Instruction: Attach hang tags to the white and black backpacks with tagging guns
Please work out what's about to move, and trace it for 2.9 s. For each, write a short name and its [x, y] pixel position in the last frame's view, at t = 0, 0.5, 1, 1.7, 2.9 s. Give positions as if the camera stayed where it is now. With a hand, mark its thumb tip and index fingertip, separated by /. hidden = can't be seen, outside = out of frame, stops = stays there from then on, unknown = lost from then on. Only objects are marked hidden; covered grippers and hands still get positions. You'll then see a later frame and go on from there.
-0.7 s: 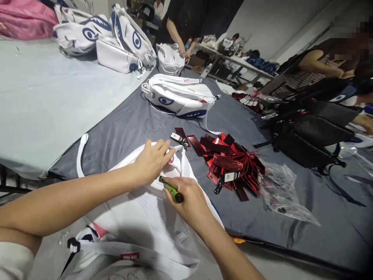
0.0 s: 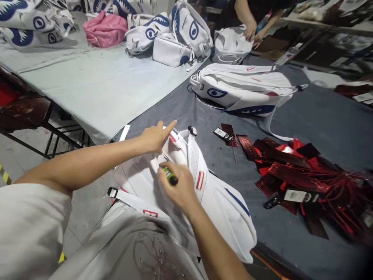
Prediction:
white shark-print backpack: [189, 194] [190, 191] [187, 186] [182, 182] [178, 180]
green pen-shaped tool: [169, 174] [173, 170] [175, 165] [169, 164] [166, 161]
left hand: [160, 150]/[175, 121] [155, 156]/[176, 122] [155, 147]/[176, 125] stops
right hand: [163, 167]/[160, 167] [167, 166]/[164, 159] [166, 164]/[165, 158] [163, 159]/[162, 154] [162, 158]/[161, 152]

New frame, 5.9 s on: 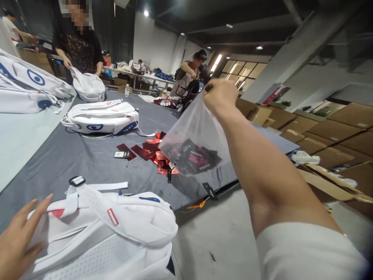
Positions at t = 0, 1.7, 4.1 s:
green pen-shaped tool: [209, 88] [186, 172] [217, 175]
clear plastic bag of tags: [195, 144] [132, 154] hidden
black hang tag with white label: [121, 155] [171, 166] [172, 161]
black and pink card: hidden [213, 155] [209, 169]
right hand: [205, 82]/[212, 87] [176, 168]/[176, 170] [204, 170]/[207, 168]

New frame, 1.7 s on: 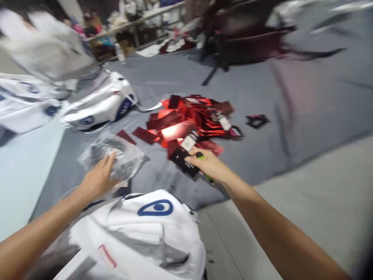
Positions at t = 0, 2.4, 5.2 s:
green pen-shaped tool: [202, 161] [273, 151] [81, 261]
clear plastic bag of tags: [112, 156] hidden [106, 166]
black and pink card: [257, 121] [252, 146] hidden
right hand: [184, 158]/[186, 159] [243, 145]/[249, 141] [60, 277]/[62, 266]

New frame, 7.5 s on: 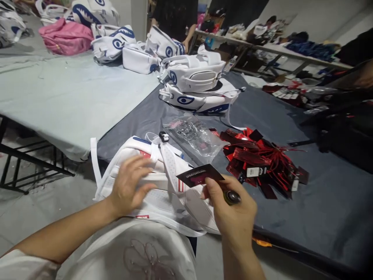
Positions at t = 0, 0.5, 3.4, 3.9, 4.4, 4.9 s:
white shark-print backpack: [157, 187] [147, 189] hidden hidden outside outside
green pen-shaped tool: [231, 196] hidden hidden hidden hidden [242, 168]
clear plastic bag of tags: [194, 138] [194, 138] [198, 133] [217, 134] [223, 135] [223, 135]
black and pink card: [200, 177] [155, 166] hidden hidden hidden hidden
white shark-print backpack: [194, 72] [194, 72] [194, 72] [194, 72] [195, 69] [176, 92]
left hand: [155, 183]/[155, 170] [147, 183]/[146, 177] [203, 152]/[205, 135] [227, 159]/[230, 147] [205, 87]/[201, 78] [175, 138]/[167, 139]
right hand: [202, 178]/[201, 178] [166, 165]/[159, 167] unknown

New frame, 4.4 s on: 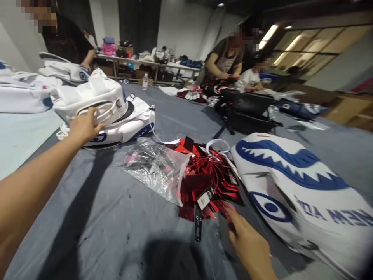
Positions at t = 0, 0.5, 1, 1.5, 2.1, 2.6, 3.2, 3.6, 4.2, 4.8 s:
white shark-print backpack: [90, 103] [50, 150] [18, 226] outside outside outside outside outside outside outside
left hand: [107, 123]/[97, 114] [52, 254]/[43, 258] unknown

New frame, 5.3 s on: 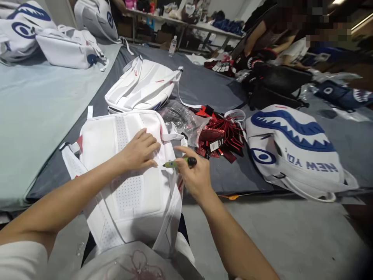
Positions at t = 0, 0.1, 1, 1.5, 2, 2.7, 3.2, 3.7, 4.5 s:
green pen-shaped tool: [180, 163] [174, 165] [179, 160] [178, 162] [175, 160] [174, 162] [176, 172] [178, 187] [158, 192]
white shark-print backpack: [128, 179] [130, 179] [127, 165] [129, 167] [127, 167] [125, 160] [123, 149] [113, 167] [121, 189]
left hand: [158, 163]/[158, 148] [158, 163]/[155, 151] [161, 166]/[155, 159] [161, 165]/[154, 159] [160, 166]/[155, 159] [159, 169]/[157, 160] [159, 165]/[154, 155] [136, 162]/[128, 157] [127, 164]/[136, 132]
right hand: [175, 155]/[174, 149] [166, 164]/[167, 157] [166, 154]/[167, 160] [164, 156]/[164, 160] stops

